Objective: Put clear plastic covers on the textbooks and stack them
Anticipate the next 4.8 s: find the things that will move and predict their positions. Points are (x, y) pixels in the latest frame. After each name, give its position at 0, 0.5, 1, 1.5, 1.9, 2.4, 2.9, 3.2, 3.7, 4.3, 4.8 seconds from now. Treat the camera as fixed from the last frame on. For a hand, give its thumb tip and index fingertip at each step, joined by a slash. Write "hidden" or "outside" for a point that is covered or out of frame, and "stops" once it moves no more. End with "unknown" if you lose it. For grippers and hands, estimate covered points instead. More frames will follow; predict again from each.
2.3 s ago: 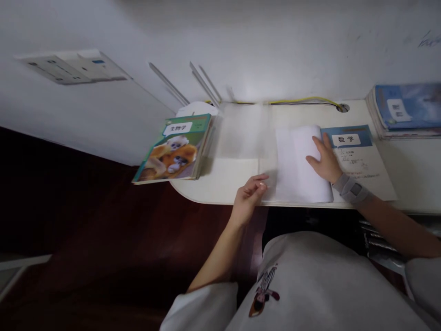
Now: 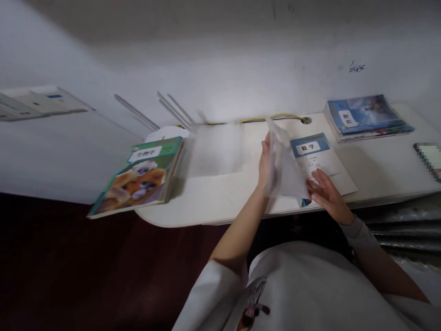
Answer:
blue math textbook: (309, 168) (318, 166) (319, 166) (316, 168) (316, 162) (320, 165) (320, 166) (322, 165) (320, 171) (304, 179) (301, 178)
clear plastic book cover: (284, 165) (316, 158) (323, 159) (320, 162) (319, 159) (323, 161) (325, 165) (325, 164) (323, 170) (305, 175) (302, 174)
left hand: (267, 141)/(285, 132) (308, 126)/(295, 104) unknown
right hand: (309, 200)/(314, 170) (336, 133)/(327, 127) (324, 135)/(322, 133) (317, 137)/(321, 140) (325, 127)/(332, 131) (340, 175)/(347, 181) (348, 171)/(361, 183) (358, 170)/(368, 182) (345, 165)/(348, 167) (320, 150)/(324, 146) (327, 148)/(325, 149)

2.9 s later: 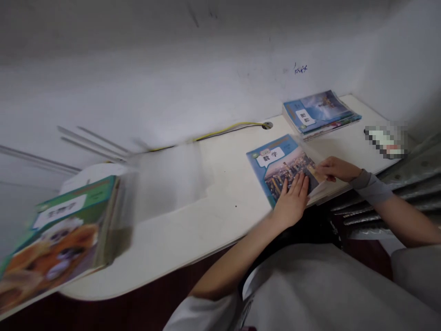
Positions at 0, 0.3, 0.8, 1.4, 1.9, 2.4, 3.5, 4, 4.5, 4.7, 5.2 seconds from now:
blue math textbook: (288, 171) (290, 169) (292, 173) (278, 186) (275, 185) (273, 184) (273, 189) (271, 190) (272, 188) (273, 187) (269, 186)
clear plastic book cover: (292, 169) (293, 168) (294, 171) (278, 182) (275, 182) (273, 181) (273, 187) (271, 188) (272, 185) (272, 184) (268, 183)
left hand: (308, 197)/(312, 176) (302, 206)/(304, 184) (258, 153)/(253, 148) (235, 172)/(231, 180) (225, 168)/(227, 169) (225, 169)/(226, 170) (245, 178)/(237, 167) (241, 183)/(233, 174) (222, 176)/(225, 177) (221, 174)/(224, 175) (216, 174)/(218, 174)
right hand: (313, 172)/(328, 179) (323, 167)/(335, 175) (313, 162)/(316, 164) (287, 153)/(290, 148) (293, 150)/(292, 150) (292, 146)/(288, 146) (283, 169)/(282, 156) (283, 170)/(283, 159) (290, 150)/(291, 151) (291, 148)/(290, 148) (285, 145)/(283, 144)

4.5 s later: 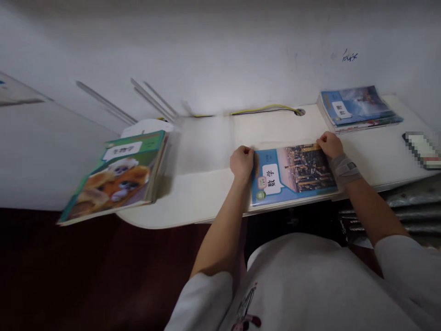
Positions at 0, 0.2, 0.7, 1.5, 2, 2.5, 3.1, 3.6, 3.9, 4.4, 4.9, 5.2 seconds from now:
left hand: (251, 151)/(252, 153) (250, 149)/(252, 151) (245, 149)/(246, 149) (292, 154)/(282, 145) (287, 154)/(282, 143) (262, 152)/(253, 148) (253, 146)/(250, 144) (260, 145)/(255, 141) (261, 147)/(255, 148) (261, 144)/(252, 151) (262, 151)/(252, 155) (274, 147)/(275, 146)
right hand: (317, 140)/(318, 142) (319, 139)/(317, 139) (313, 135)/(311, 134) (317, 136)/(316, 135) (283, 152)/(283, 145) (307, 148)/(308, 140) (293, 147)/(291, 144) (294, 142)/(293, 137) (313, 141)/(315, 140) (313, 132)/(322, 142) (314, 139)/(319, 148) (314, 138)/(318, 146)

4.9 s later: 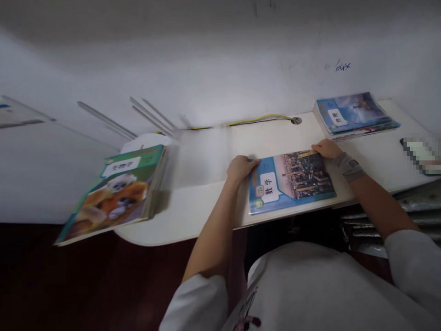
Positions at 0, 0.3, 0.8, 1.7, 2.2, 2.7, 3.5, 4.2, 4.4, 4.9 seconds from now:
blue math textbook: (291, 180) (291, 179) (291, 180) (293, 180) (291, 181) (285, 182) (312, 153) (348, 113) (346, 111) (354, 112)
clear plastic book cover: (291, 180) (291, 179) (291, 180) (293, 180) (291, 181) (285, 182) (312, 153) (348, 113) (346, 111) (354, 112)
left hand: (260, 161)/(250, 166) (272, 158)/(273, 156) (280, 155)/(282, 156) (277, 162)/(272, 153) (273, 151)/(267, 156) (248, 153)/(252, 164) (284, 156)/(280, 148) (331, 116)/(328, 113) (328, 116)/(325, 113) (282, 145)/(282, 135)
right hand: (312, 147)/(317, 155) (312, 146)/(317, 153) (311, 145)/(318, 150) (293, 167)/(292, 151) (299, 162)/(299, 149) (297, 163)/(296, 149) (345, 137)/(342, 128) (379, 122)/(380, 123) (378, 124)/(377, 123) (348, 134)/(348, 128)

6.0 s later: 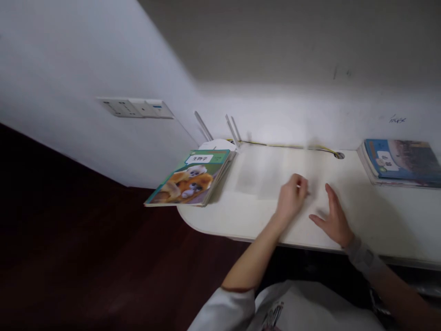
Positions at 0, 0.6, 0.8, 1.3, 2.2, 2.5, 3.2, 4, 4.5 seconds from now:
clear plastic book cover: (293, 167) (327, 194) (323, 199) (346, 195) stops
green biology textbook: (190, 177) (190, 177) (190, 177) (228, 178) (307, 179) (293, 191) (287, 201) (298, 198) (300, 200)
left hand: (305, 182)/(304, 186) (278, 204)/(280, 199) (273, 202)/(270, 197) unknown
right hand: (315, 211)/(328, 186) (362, 224)/(351, 212) (354, 232)/(350, 215) (353, 230)/(352, 211) (350, 226)/(349, 210) (348, 227)/(348, 210) (341, 240)/(338, 220) (350, 225)/(356, 210) (359, 223)/(360, 209)

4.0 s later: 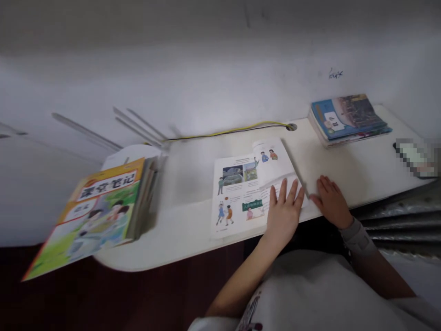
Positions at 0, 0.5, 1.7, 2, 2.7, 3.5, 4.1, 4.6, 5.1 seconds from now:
clear plastic book cover: (305, 175) (305, 175) (315, 168) (309, 174) (309, 174) (312, 172) (312, 167) (316, 170) (317, 170)
green biology textbook: (254, 188) (261, 188) (272, 189) (271, 189) (263, 188) (268, 192) (271, 191) (277, 190) (279, 189)
left hand: (293, 205)/(303, 189) (306, 203)/(312, 190) (323, 203)/(323, 195) (297, 202)/(298, 196) (224, 226)/(224, 227) (307, 208)/(316, 199) (314, 199)/(319, 189) (317, 208)/(323, 198) (321, 212)/(320, 190)
right hand: (311, 195)/(315, 179) (318, 190)/(318, 177) (324, 189)/(319, 179) (326, 189)/(324, 175) (304, 208)/(300, 208) (320, 188)/(318, 177) (325, 185)/(318, 176) (326, 185)/(325, 176) (326, 188)/(324, 178)

